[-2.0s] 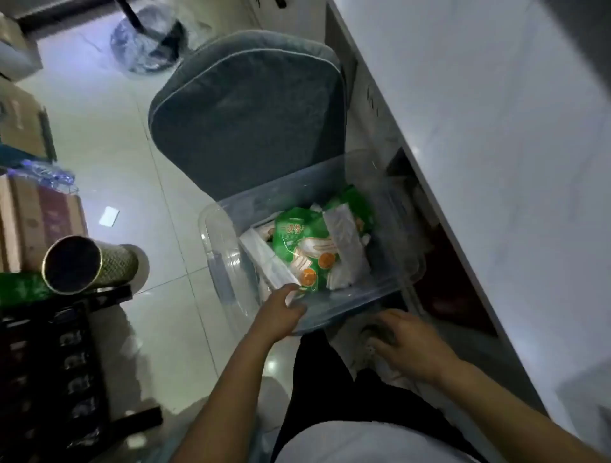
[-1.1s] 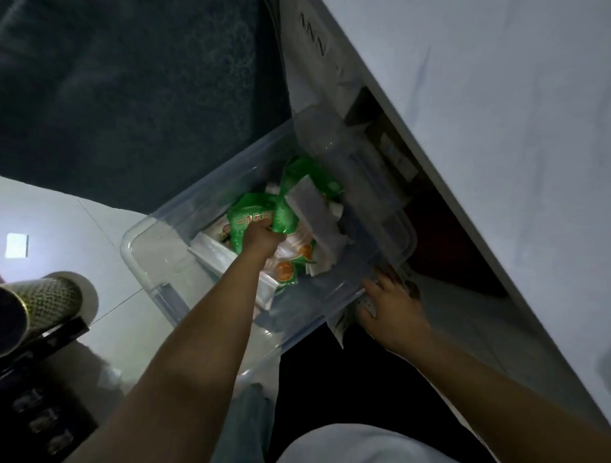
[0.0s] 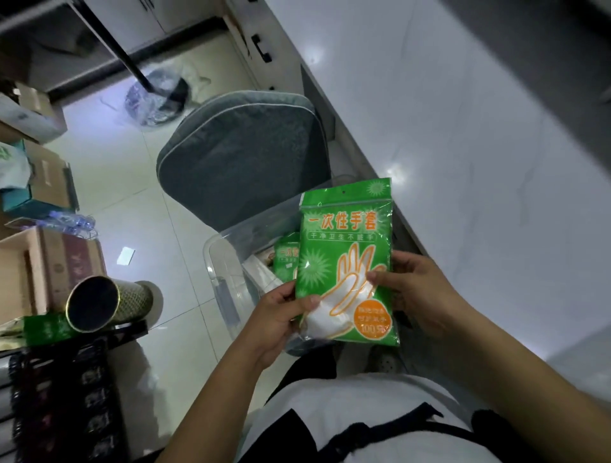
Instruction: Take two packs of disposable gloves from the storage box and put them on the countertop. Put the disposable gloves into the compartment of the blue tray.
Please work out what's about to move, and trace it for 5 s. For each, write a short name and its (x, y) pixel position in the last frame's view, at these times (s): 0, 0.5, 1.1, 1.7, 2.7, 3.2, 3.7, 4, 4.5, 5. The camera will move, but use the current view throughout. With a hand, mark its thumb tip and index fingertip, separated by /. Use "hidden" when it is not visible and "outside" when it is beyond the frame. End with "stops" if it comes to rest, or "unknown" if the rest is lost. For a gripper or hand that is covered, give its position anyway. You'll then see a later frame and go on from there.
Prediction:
green pack of disposable gloves: (346, 263) (479, 199) (506, 199) (506, 199) (506, 199) (506, 199) (456, 195) (467, 217) (489, 276) (532, 402)
green pack of disposable gloves: (287, 258) (287, 258) (287, 258) (292, 256) (294, 220) (534, 218) outside outside outside outside
left hand: (321, 301)/(323, 283) (331, 271)/(338, 267) (298, 282)/(294, 276) (287, 255)/(272, 251) (288, 221)/(293, 205) (442, 161)/(448, 139) (475, 195)/(470, 176) (498, 211)/(511, 183) (503, 286)/(512, 244) (506, 409)/(545, 361)
right hand: (366, 278)/(362, 265) (492, 222)/(498, 213) (328, 302)/(330, 276) (344, 328)/(351, 311) (357, 252)/(356, 230) (516, 257)/(513, 224) outside outside outside/(600, 333) outside

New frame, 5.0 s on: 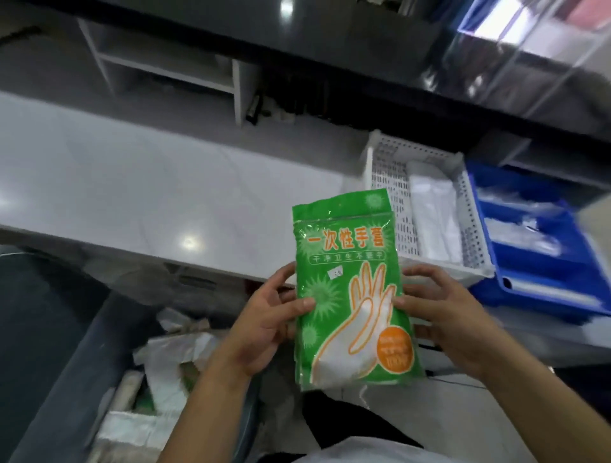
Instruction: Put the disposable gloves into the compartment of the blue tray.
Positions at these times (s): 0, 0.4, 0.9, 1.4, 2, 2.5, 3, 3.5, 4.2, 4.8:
green pack of disposable gloves: (349, 291) (421, 293) (572, 277) outside outside outside (593, 164) (507, 183) (529, 177) (558, 175)
green pack of disposable gloves: (353, 290) (465, 300) outside outside outside outside outside (528, 183) (542, 178) (567, 177)
left hand: (316, 306)/(312, 265) (416, 311)/(410, 260) outside/(604, 252) outside (555, 226)/(540, 211) (525, 206)/(507, 199) (544, 212)/(509, 217) (547, 222)/(520, 211) (522, 198)/(513, 172) (538, 193)/(522, 167)
right hand: (393, 306)/(395, 278) (491, 342)/(469, 309) outside outside outside outside outside (532, 184)/(520, 175) (533, 198)/(529, 179) (552, 201)/(550, 178)

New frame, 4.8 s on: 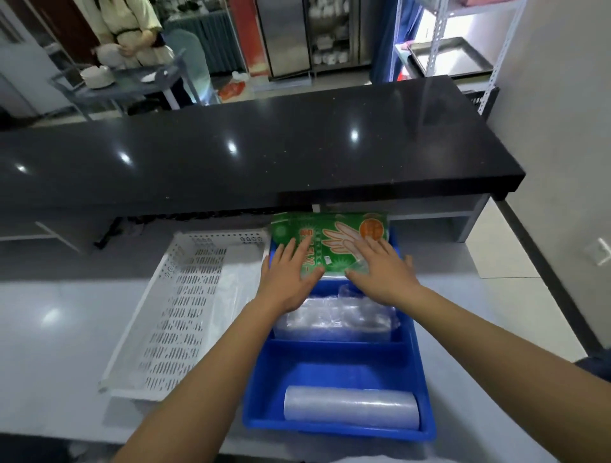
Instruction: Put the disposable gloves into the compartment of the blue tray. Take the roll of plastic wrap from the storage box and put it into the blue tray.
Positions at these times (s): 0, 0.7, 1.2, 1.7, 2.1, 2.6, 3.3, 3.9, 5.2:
left hand: (321, 266)/(307, 236) (251, 457)/(221, 414) outside outside outside outside outside outside outside
right hand: (346, 270)/(352, 236) (276, 462)/(269, 410) outside outside outside outside outside outside outside

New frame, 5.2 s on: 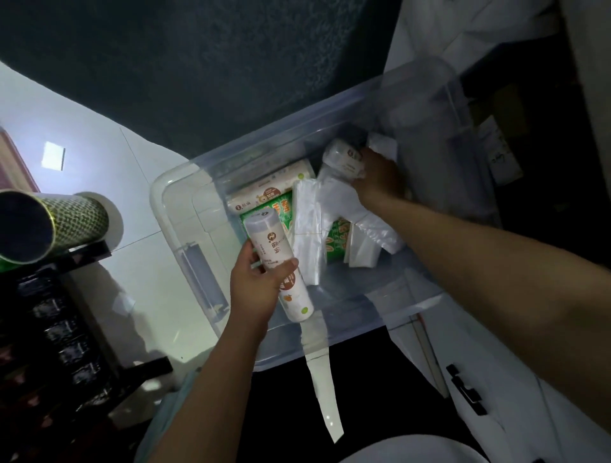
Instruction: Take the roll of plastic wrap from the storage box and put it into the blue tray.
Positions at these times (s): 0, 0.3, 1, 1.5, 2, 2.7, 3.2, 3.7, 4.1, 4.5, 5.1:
white labeled roll of plastic wrap: (280, 265) (264, 270) (160, 449) outside outside outside outside outside hidden hidden hidden
white labeled roll of plastic wrap: (347, 161) (367, 190) outside hidden outside outside outside hidden outside outside outside
left hand: (293, 261)/(271, 237) (279, 263)/(247, 230) (161, 439)/(162, 338) outside outside outside outside outside outside outside outside
right hand: (354, 176)/(360, 157) (361, 211)/(375, 176) outside outside outside outside outside outside outside outside outside

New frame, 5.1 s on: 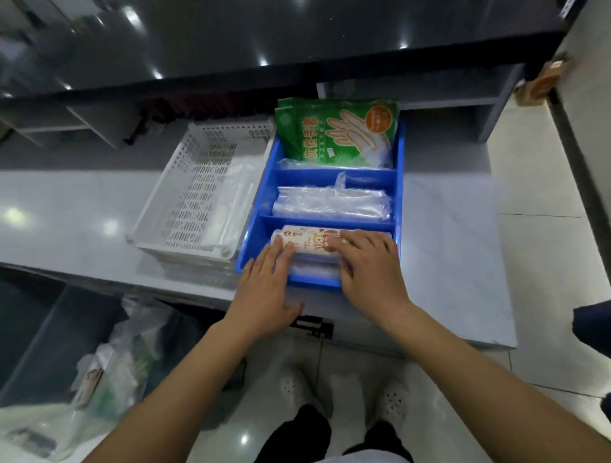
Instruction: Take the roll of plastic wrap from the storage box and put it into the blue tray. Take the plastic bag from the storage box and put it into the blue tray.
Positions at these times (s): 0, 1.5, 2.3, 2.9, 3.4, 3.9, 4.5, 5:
bundle of clear plastic bags: (31, 392) (31, 392) (109, 368) (97, 368) (74, 376) (72, 382) outside outside
bundle of clear plastic bags: hidden (139, 325) (139, 325) (139, 325) (135, 326) (158, 324) (94, 328) (53, 346)
left hand: (305, 300)/(288, 238) outside (115, 371)/(113, 378) (104, 374)/(102, 372) (82, 381)/(82, 380) (82, 384)/(79, 384) outside outside
right hand: (337, 262)/(332, 240) (43, 365)/(57, 343) (105, 357)/(117, 346) (112, 358)/(124, 346) (122, 334)/(128, 326) (139, 329)/(146, 321) (79, 331)/(73, 326) (18, 355)/(17, 350)

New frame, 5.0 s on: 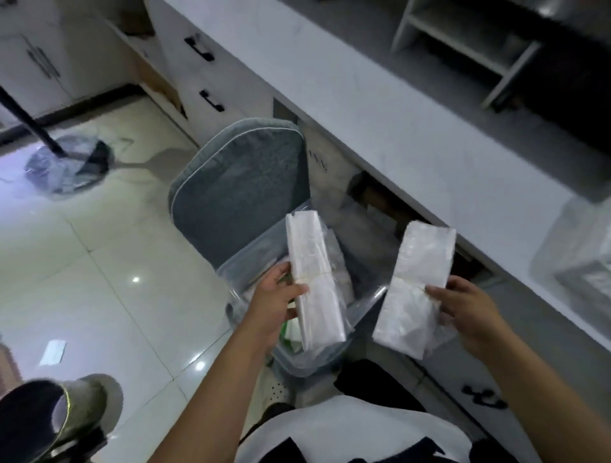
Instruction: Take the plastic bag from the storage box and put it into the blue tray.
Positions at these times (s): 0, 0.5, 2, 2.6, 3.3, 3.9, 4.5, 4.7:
bundle of clear plastic bags: (316, 280) (537, 345) outside outside outside outside outside outside
bundle of clear plastic bags: (415, 289) (523, 341) outside outside outside outside outside outside
left hand: (310, 288)/(304, 263) (504, 339)/(509, 311) outside outside outside outside outside outside
right hand: (427, 290)/(430, 284) (584, 355)/(578, 339) outside outside outside outside outside outside

